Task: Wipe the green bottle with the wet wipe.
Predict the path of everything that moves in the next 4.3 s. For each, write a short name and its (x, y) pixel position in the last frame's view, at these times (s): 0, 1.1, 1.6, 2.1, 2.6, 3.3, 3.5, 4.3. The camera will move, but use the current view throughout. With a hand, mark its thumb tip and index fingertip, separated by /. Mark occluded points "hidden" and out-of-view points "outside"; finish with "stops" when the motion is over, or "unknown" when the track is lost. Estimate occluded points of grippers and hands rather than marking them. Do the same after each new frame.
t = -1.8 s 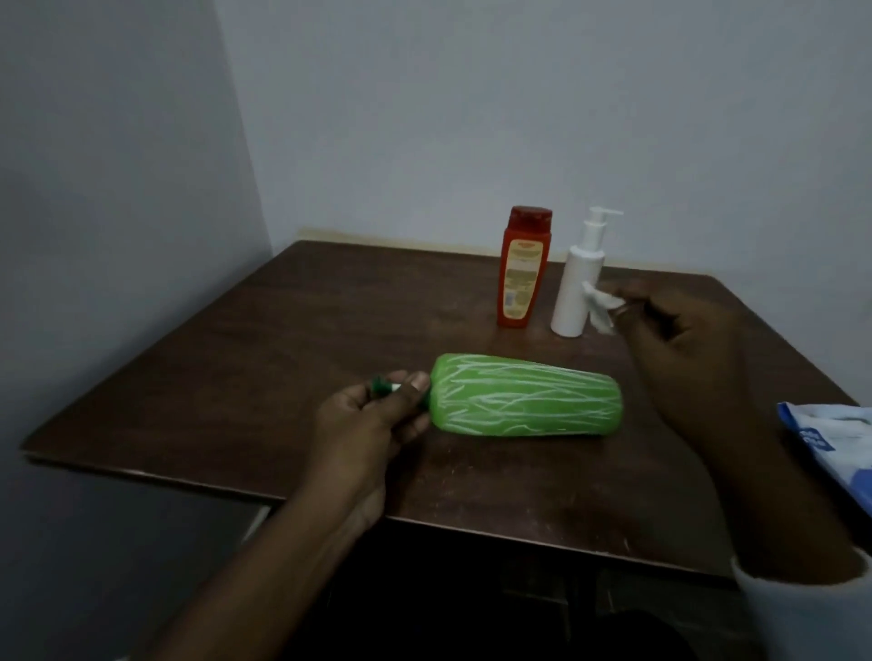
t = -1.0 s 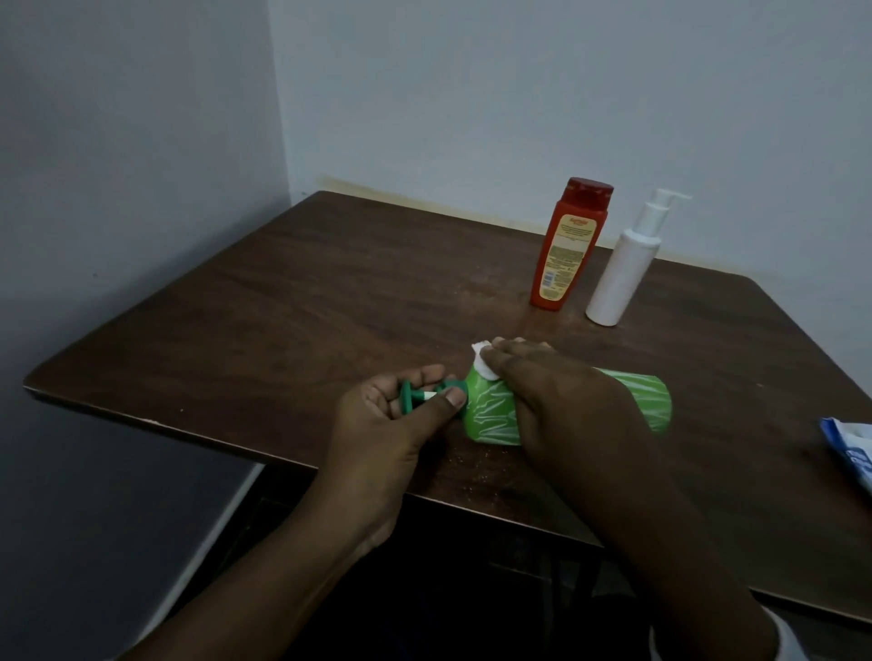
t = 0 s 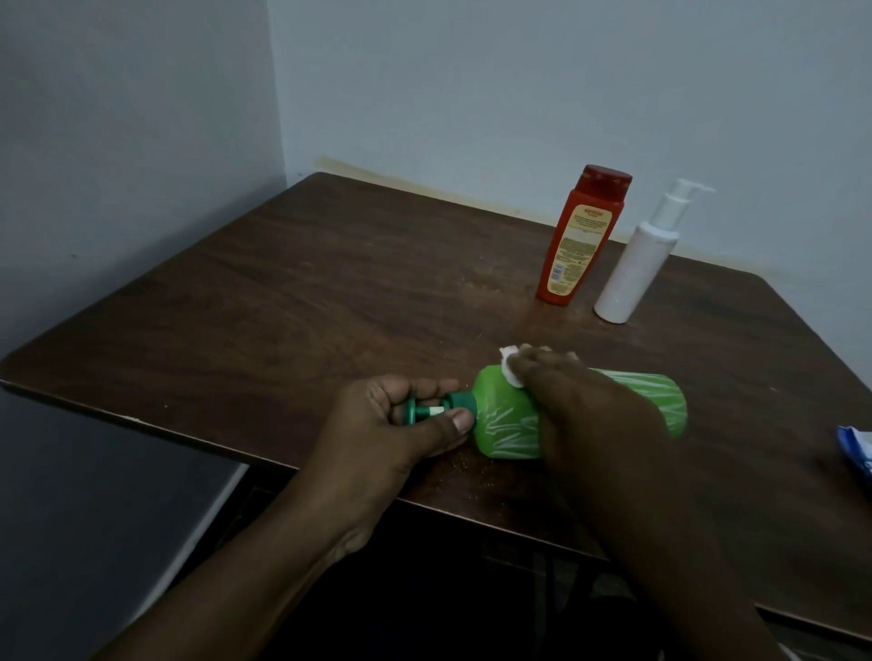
white wet wipe: (512, 365) (522, 386) (521, 413) (552, 421) (548, 383) (520, 379) (544, 372) (613, 380)
left hand: (470, 419)/(462, 388) (465, 419)/(464, 386) (462, 413)/(459, 389) (461, 418)/(459, 389) (481, 443)/(471, 398) (482, 454)/(473, 410) (481, 455)/(472, 412) (477, 454)/(476, 420)
right hand: (540, 425)/(510, 360) (553, 446)/(520, 382) (553, 464)/(519, 411) (583, 471)/(551, 417) (581, 431)/(555, 368) (559, 442)/(535, 381) (577, 437)/(553, 377) (640, 427)/(613, 366)

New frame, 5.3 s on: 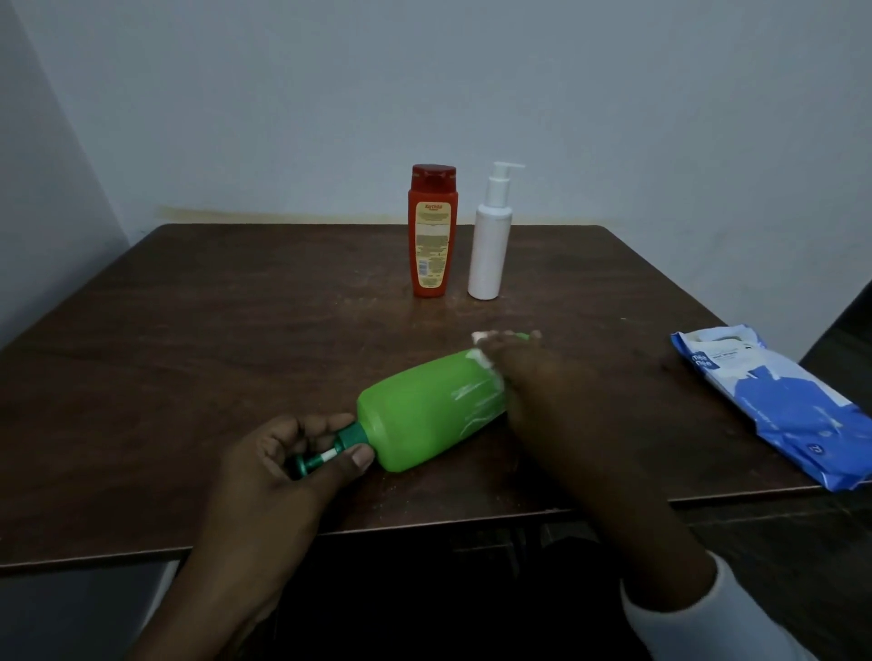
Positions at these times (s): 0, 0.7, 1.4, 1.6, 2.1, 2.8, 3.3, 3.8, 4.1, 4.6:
white wet wipe: (481, 350) (411, 395) (468, 374) (432, 405) (474, 377) (523, 344) (493, 358) (441, 371) (439, 371) (520, 343)
left hand: (366, 458)/(356, 421) (365, 453)/(358, 422) (358, 450)/(355, 426) (357, 449)/(354, 426) (343, 437)/(343, 428) (356, 450)/(355, 426) (369, 458)/(358, 422) (373, 462)/(357, 426) (375, 463)/(358, 432) (377, 473)/(357, 434)
right hand: (512, 380)/(483, 328) (452, 454)/(411, 410) (497, 410)/(464, 363) (470, 444)/(436, 398) unknown

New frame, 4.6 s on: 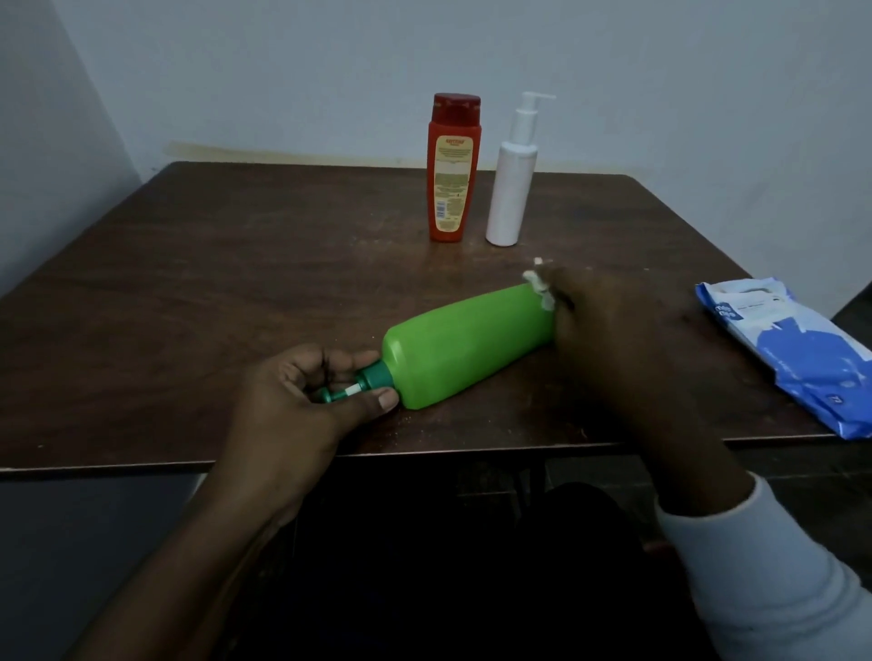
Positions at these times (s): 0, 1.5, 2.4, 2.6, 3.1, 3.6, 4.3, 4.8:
green pump bottle: (466, 346) (472, 332) (460, 324) (458, 326) (454, 325) (454, 325) (455, 326) (465, 327)
white wet wipe: (540, 285) (534, 281) (525, 248) (533, 256) (392, 313) (427, 315) (464, 295) (451, 315)
left hand: (394, 402)/(374, 366) (386, 396)/(382, 355) (370, 328)/(354, 371) (369, 340)/(365, 367) (380, 373)/(365, 344) (381, 376)/(366, 348) (384, 379)/(371, 347) (385, 383)/(370, 348)
right hand: (557, 297)/(537, 269) (554, 298)/(542, 257) (548, 260)/(529, 217) (551, 254)/(540, 212) (435, 347)/(397, 302) (457, 360)/(426, 304) (486, 336)/(472, 288) (466, 353)/(458, 313)

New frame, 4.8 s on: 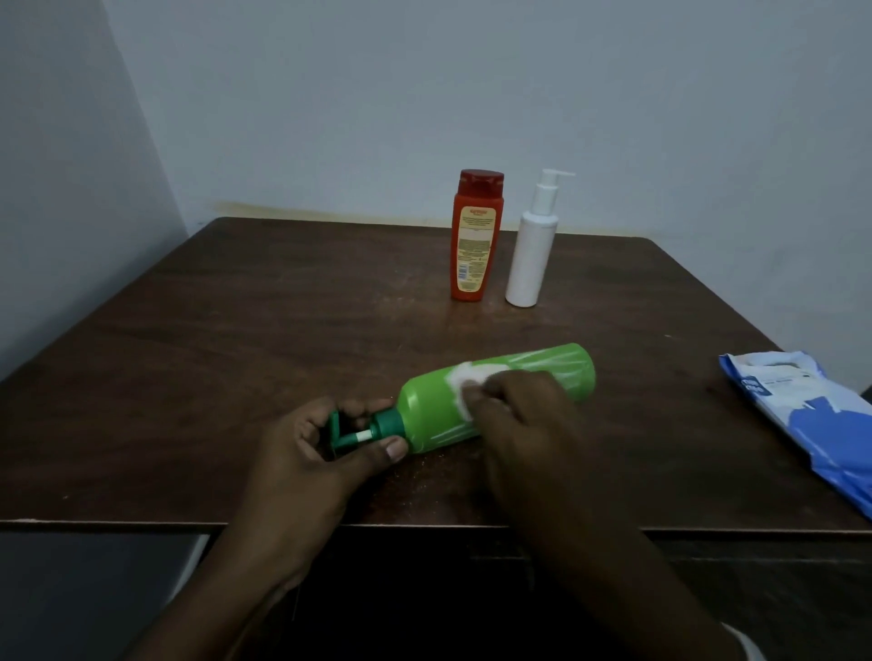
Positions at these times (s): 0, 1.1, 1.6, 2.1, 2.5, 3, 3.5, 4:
green pump bottle: (484, 397) (486, 394) (474, 392) (478, 392) (478, 391) (459, 396) stops
white wet wipe: (470, 383) (567, 357) (509, 351) (549, 328) (537, 335) (431, 370) (528, 329) (556, 370)
left hand: (402, 451)/(389, 414) (407, 452)/(391, 415) (406, 452)/(387, 417) (408, 449)/(392, 420) (404, 450)/(388, 414) (409, 456)/(389, 420) (405, 450)/(383, 416) (382, 421)/(376, 416)
right hand: (484, 422)/(477, 382) (574, 363)/(570, 345) (517, 360)/(507, 337) (567, 340)/(549, 325) (556, 342)/(533, 319) (462, 395)/(436, 360) (546, 337)/(523, 322) (551, 379)/(551, 376)

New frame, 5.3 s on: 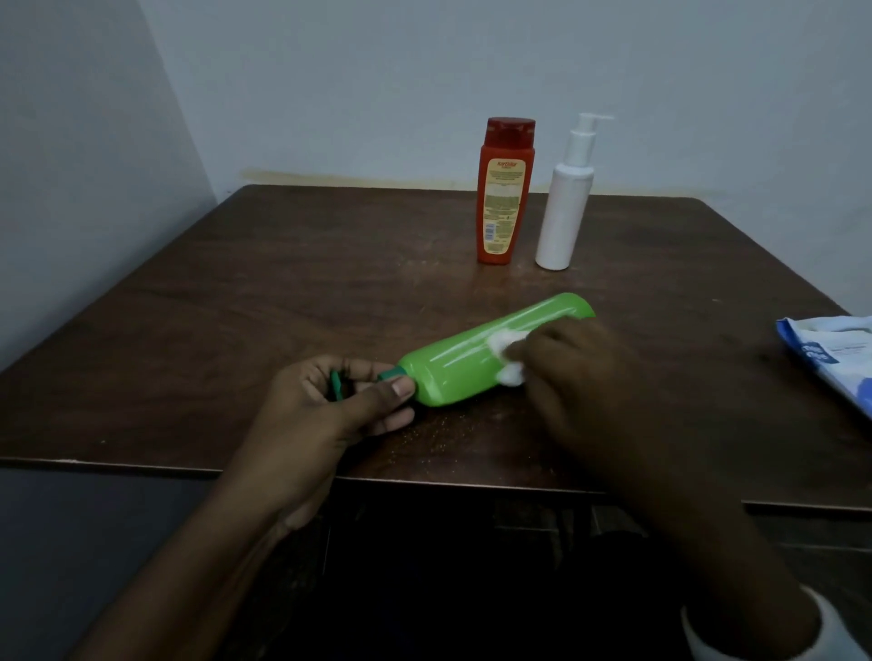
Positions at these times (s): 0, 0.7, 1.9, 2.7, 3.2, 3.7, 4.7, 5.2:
green pump bottle: (482, 354) (484, 359) (493, 373) (508, 370) (498, 371) (509, 369) (532, 371) (525, 369)
white wet wipe: (507, 353) (524, 347) (540, 334) (449, 377) (540, 340) (589, 321) (489, 355) (462, 367)
left hand: (404, 387)/(398, 375) (414, 399)/(402, 380) (430, 435)/(409, 389) (432, 447)/(417, 404) (444, 432)/(415, 396) (444, 445)/(406, 418) (441, 446)/(446, 407) (423, 431)/(434, 393)
right hand: (520, 368)/(507, 353) (538, 359)/(526, 349) (559, 355)/(542, 336) (487, 407)/(450, 388) (559, 359)/(538, 343) (611, 341)/(597, 334) (550, 374)/(493, 335) (517, 397)/(463, 348)

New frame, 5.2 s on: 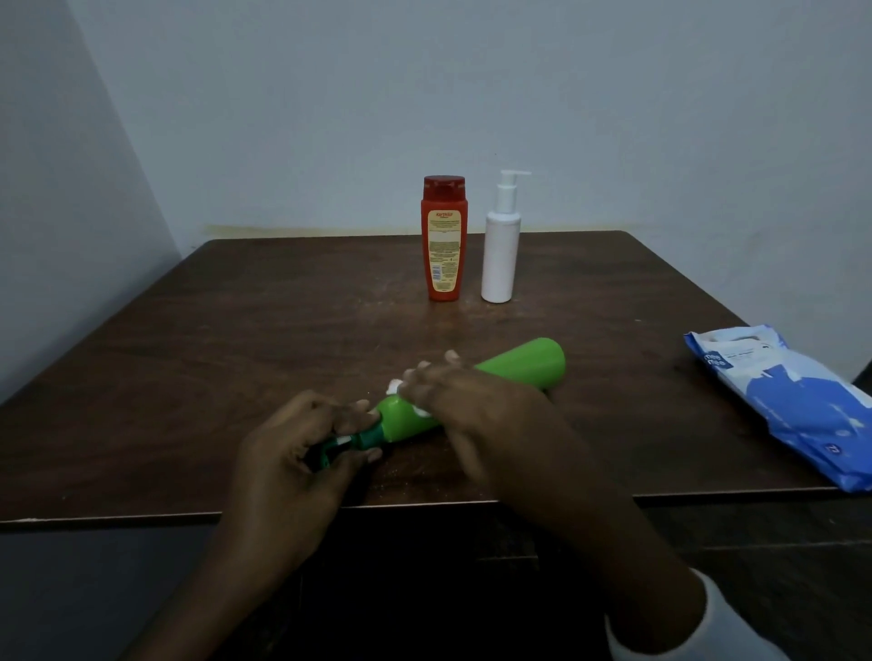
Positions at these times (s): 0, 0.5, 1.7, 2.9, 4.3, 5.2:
green pump bottle: (461, 393) (460, 396) (483, 398) (435, 297) (427, 290) (429, 290)
white wet wipe: (403, 395) (529, 351) (560, 352) (569, 317) (446, 235) (463, 235)
left hand: (374, 457)/(379, 421) (388, 447)/(377, 433) (401, 484)/(387, 439) (446, 248)/(405, 209) (465, 280)/(448, 238) (467, 280)/(452, 244)
right hand: (453, 418)/(403, 378) (545, 363)/(518, 335) (568, 360)/(546, 349) (591, 320)/(569, 286) (467, 255)/(460, 206) (464, 205)/(433, 211)

